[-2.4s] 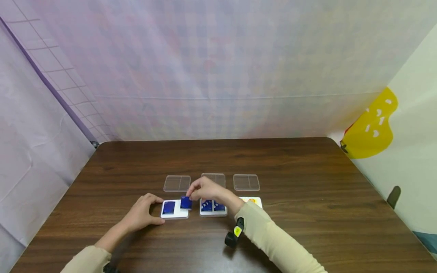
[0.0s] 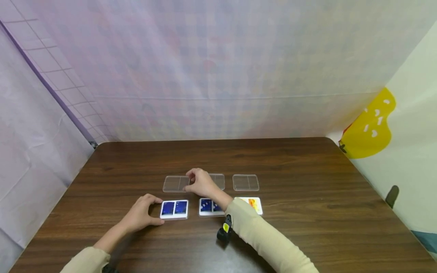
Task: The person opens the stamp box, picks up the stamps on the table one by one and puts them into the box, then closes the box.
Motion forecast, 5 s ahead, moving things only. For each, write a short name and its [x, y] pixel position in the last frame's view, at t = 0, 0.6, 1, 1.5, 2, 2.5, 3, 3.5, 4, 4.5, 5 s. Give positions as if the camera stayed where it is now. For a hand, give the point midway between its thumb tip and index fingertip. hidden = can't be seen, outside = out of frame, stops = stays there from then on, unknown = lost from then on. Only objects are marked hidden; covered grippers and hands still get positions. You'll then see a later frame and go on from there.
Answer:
clear plastic box lid: [176, 184] [176, 184] [176, 185] [175, 191] [175, 207] [175, 208] [174, 208] [174, 209] [169, 206] stops
left hand: [171, 210] [171, 210] [171, 210] [171, 210] [171, 210] [171, 210] [171, 210] [171, 210] [173, 208] [197, 203] [209, 206]
right hand: [192, 182] [191, 183] [192, 184] [191, 191] [191, 204] [191, 207] [190, 207] [190, 207] [191, 198] [217, 178] [225, 181]

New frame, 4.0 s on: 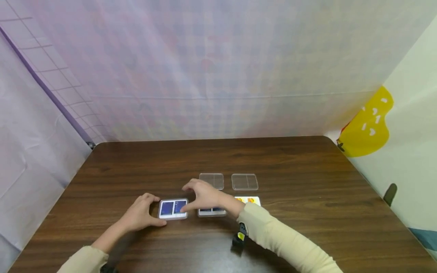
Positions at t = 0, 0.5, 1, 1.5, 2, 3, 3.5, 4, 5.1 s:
clear plastic box lid: [212, 180] [212, 180] [211, 182] [212, 183] [210, 189] [213, 206] stops
left hand: [172, 208] [196, 203] [208, 206] [208, 207] [206, 207] [206, 207] [207, 207] [208, 207] [219, 201]
right hand: [190, 198] [216, 178] [224, 181] [224, 183] [224, 190] [226, 205] [226, 206] [227, 205] [235, 190]

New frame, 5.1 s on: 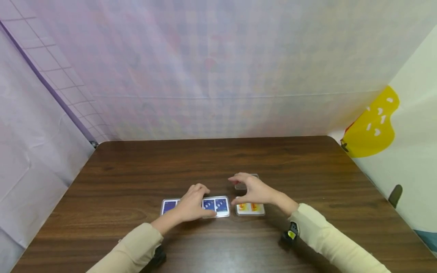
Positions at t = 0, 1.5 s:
left hand: [220, 201] [244, 205]
right hand: [236, 190] [260, 180]

